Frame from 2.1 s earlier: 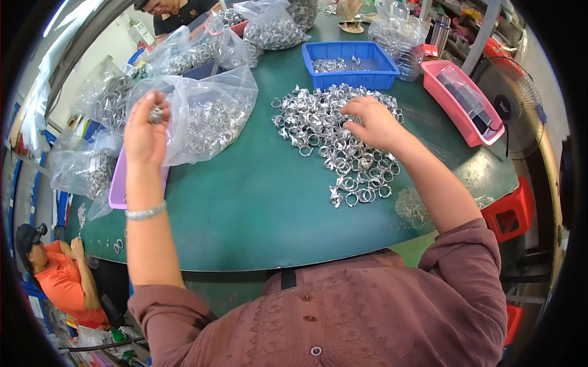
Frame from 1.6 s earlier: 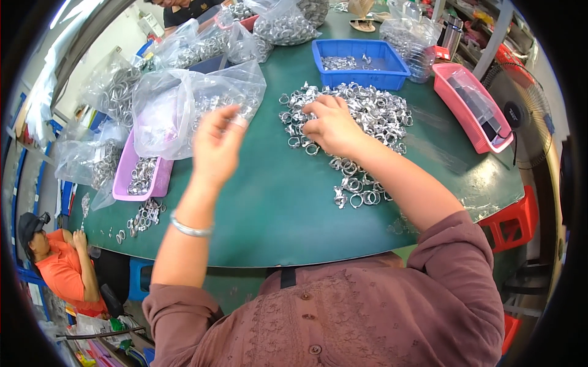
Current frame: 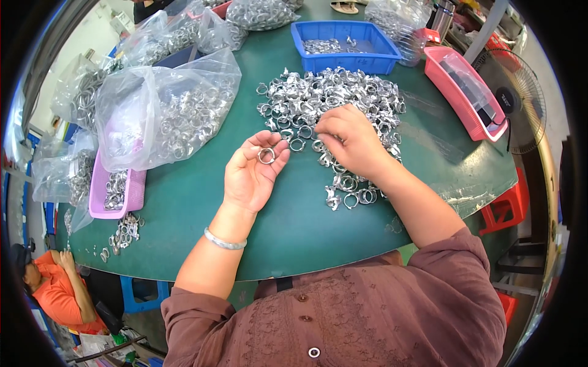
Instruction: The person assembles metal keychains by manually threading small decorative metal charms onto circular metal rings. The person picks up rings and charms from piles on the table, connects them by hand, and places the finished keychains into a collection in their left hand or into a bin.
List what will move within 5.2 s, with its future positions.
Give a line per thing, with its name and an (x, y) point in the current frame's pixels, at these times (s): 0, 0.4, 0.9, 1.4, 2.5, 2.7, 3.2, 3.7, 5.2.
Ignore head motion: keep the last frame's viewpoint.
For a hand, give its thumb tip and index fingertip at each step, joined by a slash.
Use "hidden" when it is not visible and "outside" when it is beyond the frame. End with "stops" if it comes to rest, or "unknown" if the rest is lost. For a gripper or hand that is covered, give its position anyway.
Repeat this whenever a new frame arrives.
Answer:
handful of silver rings: (266, 155) (270, 168) (277, 169) (285, 171) (277, 170) stops
silver ring with charm: hidden (293, 144) (297, 146) (298, 141) (303, 157) (298, 155) hidden hidden hidden
silver ring with charm: hidden hidden hidden hidden hidden hidden hidden (312, 137) (299, 151)
left hand: (258, 144)/(270, 132) (272, 143)/(280, 142) (289, 154)/(295, 139) (283, 150)/(293, 138) (304, 170)/(300, 147) (302, 169)/(299, 149) (281, 155)/(288, 143) (294, 159)/(295, 146) (302, 169)/(297, 140)
right hand: (323, 138)/(319, 126) (305, 147)/(303, 144) (309, 152)/(305, 141) (309, 150)/(305, 144) (308, 148)/(299, 149) (323, 131)/(314, 127) (327, 144)/(323, 140) (316, 135)/(315, 134) (327, 136)/(323, 135)

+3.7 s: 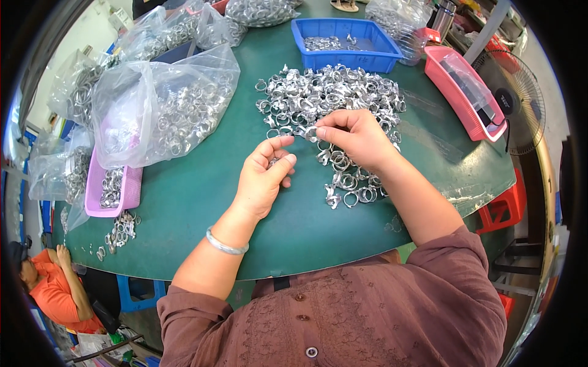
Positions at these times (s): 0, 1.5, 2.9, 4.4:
silver ring with charm: (312, 134) (299, 149) hidden hidden
left hand: (294, 156)/(294, 143) (302, 167)/(297, 137) (289, 152)/(291, 140) (259, 140)/(279, 138)
right hand: (316, 132)/(315, 130) (328, 134)/(323, 132) (313, 156)/(305, 124) (309, 137)/(310, 128)

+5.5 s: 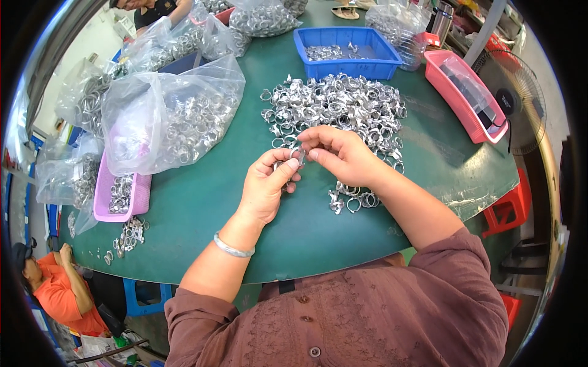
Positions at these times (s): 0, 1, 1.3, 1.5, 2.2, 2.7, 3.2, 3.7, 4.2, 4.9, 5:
handful of silver rings: (278, 168) (284, 177) (279, 173) (280, 173) (275, 170) (286, 188) (289, 191) (278, 181) (281, 182) hidden hidden
silver ring with charm: hidden hidden hidden hidden hidden (303, 143) (301, 159) (309, 138) (308, 144) stops
left hand: (295, 161)/(296, 156) (309, 176)/(305, 152) (301, 168)/(299, 145) (303, 169)/(299, 145) (266, 148)/(279, 143) (293, 157)/(297, 156) (295, 159)/(300, 167) (279, 152)/(288, 155) (280, 157)/(293, 156) (122, 100)/(130, 108) (137, 94)/(136, 97)
right hand: (312, 152)/(301, 138) (312, 159)/(299, 145) (317, 147)/(303, 135) (319, 146)/(304, 134) (327, 144)/(327, 143) (313, 150)/(311, 147) (308, 166)/(295, 150) (319, 145)/(304, 130) (315, 148)/(309, 139) (308, 152)/(304, 144) (308, 149)/(304, 141)

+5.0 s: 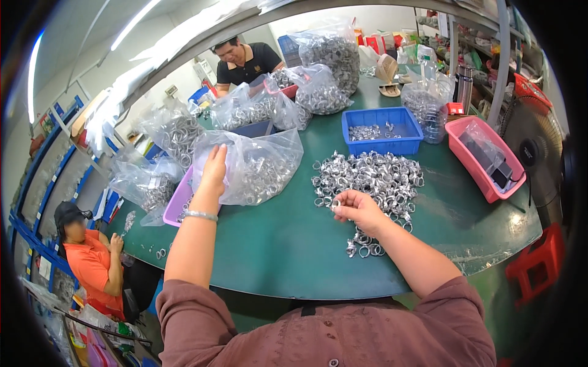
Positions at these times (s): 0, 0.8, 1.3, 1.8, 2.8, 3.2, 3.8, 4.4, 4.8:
silver ring with charm: (335, 206) (331, 208) (332, 209) (333, 211) (330, 225) (329, 230) (314, 226) (300, 224) (316, 222)
left hand: (223, 148)/(220, 149) (309, 228)/(307, 219) (312, 235)/(310, 226) (314, 239)/(313, 230) (334, 231)/(325, 219) (331, 238)/(324, 221) (308, 231)/(313, 218) (298, 211)/(307, 211) (326, 205)/(329, 204)

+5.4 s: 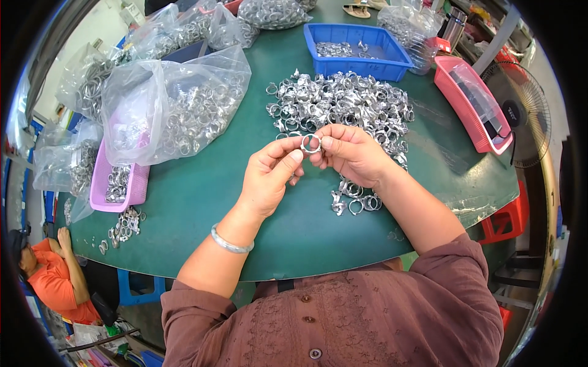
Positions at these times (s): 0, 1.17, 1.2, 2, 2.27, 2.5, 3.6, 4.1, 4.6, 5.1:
silver ring with charm: (311, 144) (283, 136) (282, 136) hidden hidden hidden hidden hidden hidden hidden
small bunch of silver rings: hidden hidden hidden (274, 161) (286, 174) (290, 175) hidden (294, 174) (282, 156) (281, 163)
silver ring with charm: hidden hidden hidden (297, 135) (302, 144) (305, 148) (309, 152) hidden hidden hidden
left hand: (299, 152)/(306, 140) (267, 132)/(291, 134) (267, 132)/(291, 134) (274, 134)/(281, 134) (291, 143)/(299, 149) (293, 145)/(304, 152) (300, 156)/(309, 151) (289, 146)/(306, 156) (280, 144)/(293, 131) (279, 138)/(290, 138)
right hand: (327, 138)/(315, 141) (323, 142)/(315, 139) (323, 143)/(314, 139) (303, 142)/(307, 140) (303, 154)/(307, 137) (312, 158)/(304, 134) (319, 155)/(315, 143) (310, 167)/(304, 156) (296, 111)/(299, 107) (303, 143)/(305, 122)

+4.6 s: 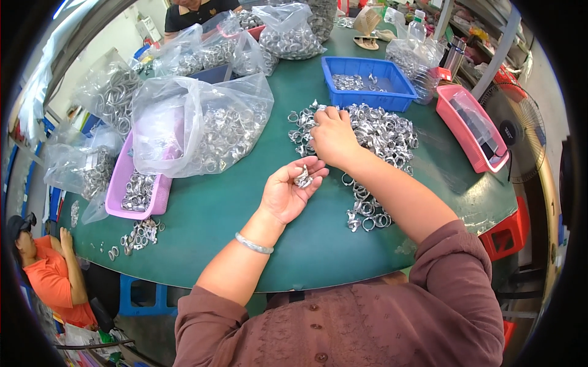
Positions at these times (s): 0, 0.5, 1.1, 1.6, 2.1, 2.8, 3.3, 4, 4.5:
small bunch of silver rings: (303, 178) (302, 184) (309, 193) (312, 190) (306, 188) (309, 192) (312, 196) (306, 183) (307, 179)
silver ring with charm: hidden (320, 158) (323, 172) (322, 174) (311, 169) hidden hidden hidden hidden
silver ring with charm: hidden hidden hidden hidden hidden (353, 169) (333, 173) (327, 171) (326, 171)
left hand: (302, 166)/(313, 156) (302, 161)/(311, 161) (310, 168)/(319, 175) (310, 166)/(320, 166) (300, 160)/(318, 167) (309, 168)/(319, 171) (327, 181)/(329, 182) (324, 176)/(321, 165) (323, 178)/(321, 166)
right hand: (314, 138)/(316, 135) (324, 167)/(325, 148) (331, 181)/(326, 163) (330, 183)/(327, 154) (348, 162)/(345, 156) (349, 171)/(345, 168) (340, 170)/(333, 165) (338, 177)/(334, 151) (354, 156)/(349, 139)

